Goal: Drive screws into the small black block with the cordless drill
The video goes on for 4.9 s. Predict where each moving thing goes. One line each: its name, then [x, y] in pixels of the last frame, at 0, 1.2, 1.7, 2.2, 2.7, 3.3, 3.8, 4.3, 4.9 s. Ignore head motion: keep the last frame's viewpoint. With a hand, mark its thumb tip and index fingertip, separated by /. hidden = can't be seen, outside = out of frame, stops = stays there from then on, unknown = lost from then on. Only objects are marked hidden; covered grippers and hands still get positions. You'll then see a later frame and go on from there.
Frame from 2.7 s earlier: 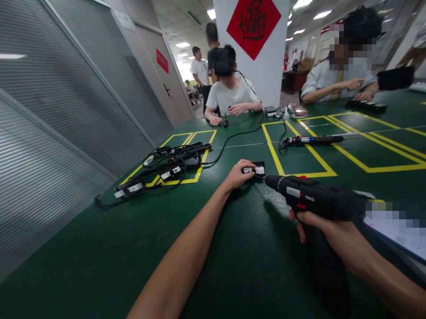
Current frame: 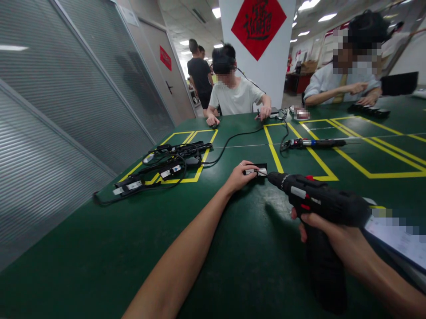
right hand: [304, 212]/[299, 216] [300, 213]/[295, 218] [299, 212]/[295, 219] [300, 211]/[294, 216] [298, 211]/[291, 209] [300, 210]/[293, 219] [299, 211]/[294, 219] [300, 211]/[292, 215] [301, 210]/[293, 215]

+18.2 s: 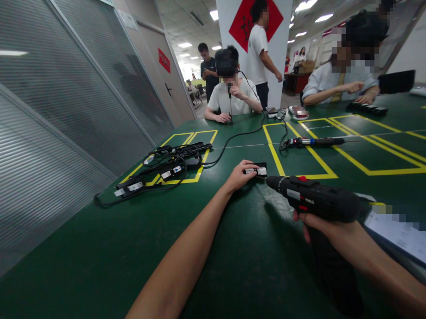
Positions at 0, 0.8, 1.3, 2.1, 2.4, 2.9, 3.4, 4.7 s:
black cordless drill: [321, 212] [321, 212] [322, 212] [316, 209] [289, 221] [287, 227] stops
left hand: [256, 173]/[260, 169] [256, 173]/[260, 169] [256, 173]/[260, 169] [258, 179]/[258, 167] [256, 179]/[258, 168] [257, 176]/[257, 166] [240, 173]/[240, 163] [184, 207]/[188, 192]
right hand: [302, 213]/[299, 221] [301, 212]/[299, 220] [301, 211]/[297, 218] [304, 211]/[305, 178] [294, 225]/[282, 190] [309, 307]/[295, 262] outside/[323, 297] [270, 177]/[266, 170]

